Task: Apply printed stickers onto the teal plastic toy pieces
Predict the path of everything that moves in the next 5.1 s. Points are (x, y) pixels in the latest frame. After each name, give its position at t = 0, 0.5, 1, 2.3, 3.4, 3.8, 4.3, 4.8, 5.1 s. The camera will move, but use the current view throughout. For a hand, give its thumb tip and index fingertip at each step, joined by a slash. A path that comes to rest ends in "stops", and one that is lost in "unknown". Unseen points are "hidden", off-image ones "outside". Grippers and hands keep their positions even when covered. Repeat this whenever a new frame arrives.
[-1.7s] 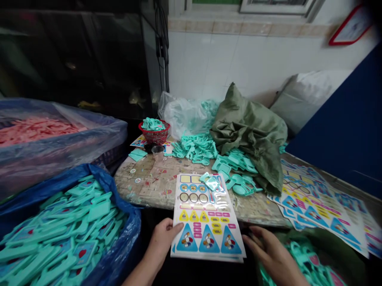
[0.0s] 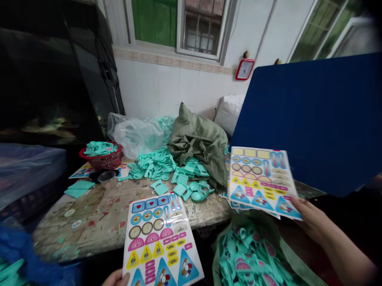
colorful sticker sheet: (261, 181) (249, 186) (223, 188) stops
teal plastic toy piece: (159, 188) (159, 188) (159, 188) (133, 183) (91, 231) (105, 231) (105, 230) (104, 233) (104, 235)
blue heart sticker: (139, 207) (139, 207) (139, 207) (139, 207) (139, 207) (139, 207) (139, 207) (139, 207) (139, 187)
right hand: (283, 200)/(285, 199) (265, 191)/(269, 198) (193, 185)/(193, 188) (144, 194)/(150, 183) (148, 206)/(148, 208) (150, 203)/(150, 204) (148, 206)/(150, 209) (142, 204)/(148, 206) (143, 186)/(152, 193)

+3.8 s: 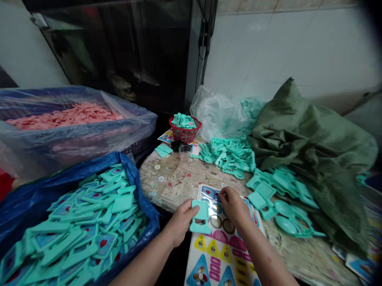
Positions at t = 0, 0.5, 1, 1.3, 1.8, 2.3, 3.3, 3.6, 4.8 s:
teal plastic toy piece: (200, 215) (200, 214) (200, 218) (200, 219) (206, 228) (214, 254) (229, 283) (229, 285) (227, 285)
blue heart sticker: (208, 192) (208, 192) (209, 193) (219, 175) (228, 218) (236, 245) (227, 263) (227, 263) (225, 268)
left hand: (203, 207)/(204, 207) (202, 207)/(204, 206) (203, 207)/(205, 208) (203, 207)/(205, 208) (207, 217)/(212, 211) (216, 244)/(221, 231) outside/(242, 265) outside/(243, 268) outside/(241, 270)
right hand: (221, 195)/(220, 195) (218, 196)/(219, 201) (213, 192)/(219, 197) (226, 178)/(231, 188) (239, 226)/(243, 235) (251, 258)/(255, 265) (239, 274)/(249, 282) (240, 274)/(249, 281) (236, 274)/(246, 282)

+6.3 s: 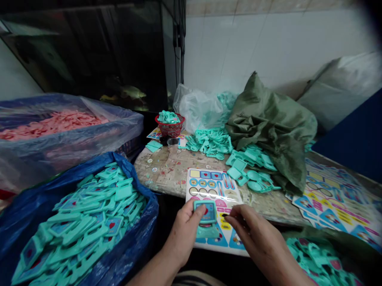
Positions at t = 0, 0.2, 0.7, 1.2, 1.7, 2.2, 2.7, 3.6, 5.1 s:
teal plastic toy piece: (206, 218) (207, 222) (193, 226) (99, 216) (98, 224) stops
teal plastic toy piece: (236, 175) (236, 175) (236, 175) (236, 175) (236, 175) (241, 165) (191, 188) (193, 185) (204, 196)
blue heart sticker: (206, 211) (208, 216) (194, 219) (99, 211) (95, 221) stops
blue heart sticker: (205, 175) (205, 175) (205, 175) (205, 175) (205, 175) (205, 175) (205, 175) (206, 173) (209, 194)
left hand: (206, 204)/(210, 203) (210, 212)/(214, 208) (187, 220)/(191, 210) (86, 197)/(86, 189) (180, 209)/(185, 203) (199, 219)/(204, 215) (193, 186)/(196, 182) (194, 182)/(195, 180) (192, 181)/(209, 183)
right hand: (229, 217)/(232, 219) (225, 219)/(229, 218) (217, 224)/(213, 231) (220, 220)/(218, 219) (239, 180)/(241, 180) (240, 170)/(241, 178) (213, 180)/(208, 185) (211, 176)/(215, 178) (215, 197)/(222, 200)

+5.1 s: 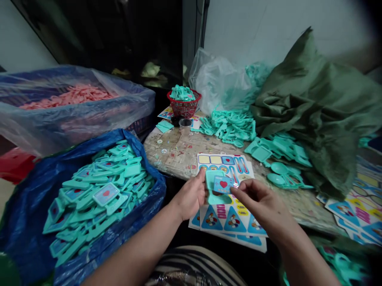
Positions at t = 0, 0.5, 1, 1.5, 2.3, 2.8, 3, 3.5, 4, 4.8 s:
teal plastic toy piece: (217, 186) (220, 209) (221, 210) (220, 210) (214, 208) (207, 223) (205, 232) (154, 213) (107, 196) (107, 196)
teal plastic toy piece: (260, 154) (260, 154) (260, 154) (260, 154) (260, 154) (260, 154) (260, 154) (260, 154) (257, 150) (214, 172)
blue heart sticker: (223, 184) (221, 198) (221, 201) (221, 201) (216, 201) (210, 218) (208, 226) (155, 210) (106, 196) (106, 196)
left hand: (205, 169)/(224, 173) (207, 184)/(229, 190) (208, 186)/(229, 189) (207, 187)/(228, 192) (218, 202)/(225, 197) (212, 219)/(215, 225) (210, 223)/(215, 228) unknown
right hand: (231, 189)/(238, 193) (230, 204)/(239, 207) (231, 206)/(241, 211) (230, 206)/(240, 211) (222, 213)/(233, 217) (212, 225)/(225, 220) (209, 222)/(217, 225) (271, 156)/(269, 160) (264, 149)/(274, 156) (240, 161)/(238, 162)

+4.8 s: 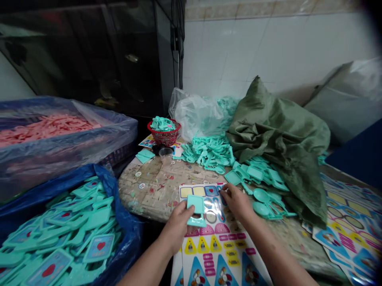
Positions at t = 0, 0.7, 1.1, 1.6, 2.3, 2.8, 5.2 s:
teal plastic toy piece: (196, 210) (196, 210) (197, 212) (197, 212) (205, 232) (206, 238) (100, 250)
blue heart sticker: (211, 191) (211, 189) (212, 192) (220, 179) (208, 223) (207, 228) (101, 247)
left hand: (197, 206)/(198, 202) (198, 205)/(198, 204) (199, 206)/(198, 206) (198, 206)/(199, 205) (186, 216)/(207, 216) (185, 225)/(204, 223) outside/(62, 265)
right hand: (222, 191)/(221, 191) (219, 189)/(224, 195) (219, 193)/(220, 194) (227, 185)/(231, 193) (215, 233)/(225, 239) (212, 243)/(222, 246) unknown

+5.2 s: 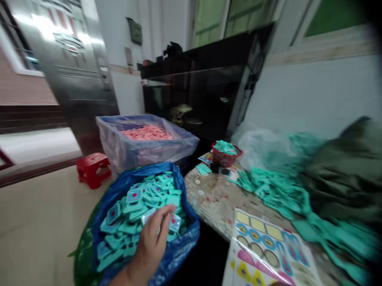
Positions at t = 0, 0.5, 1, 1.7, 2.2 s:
colorful sticker sheet: (266, 261) (271, 257) (275, 253) (276, 241) (276, 241)
teal plastic toy piece: (311, 230) (311, 230) (311, 230) (303, 216) (297, 206)

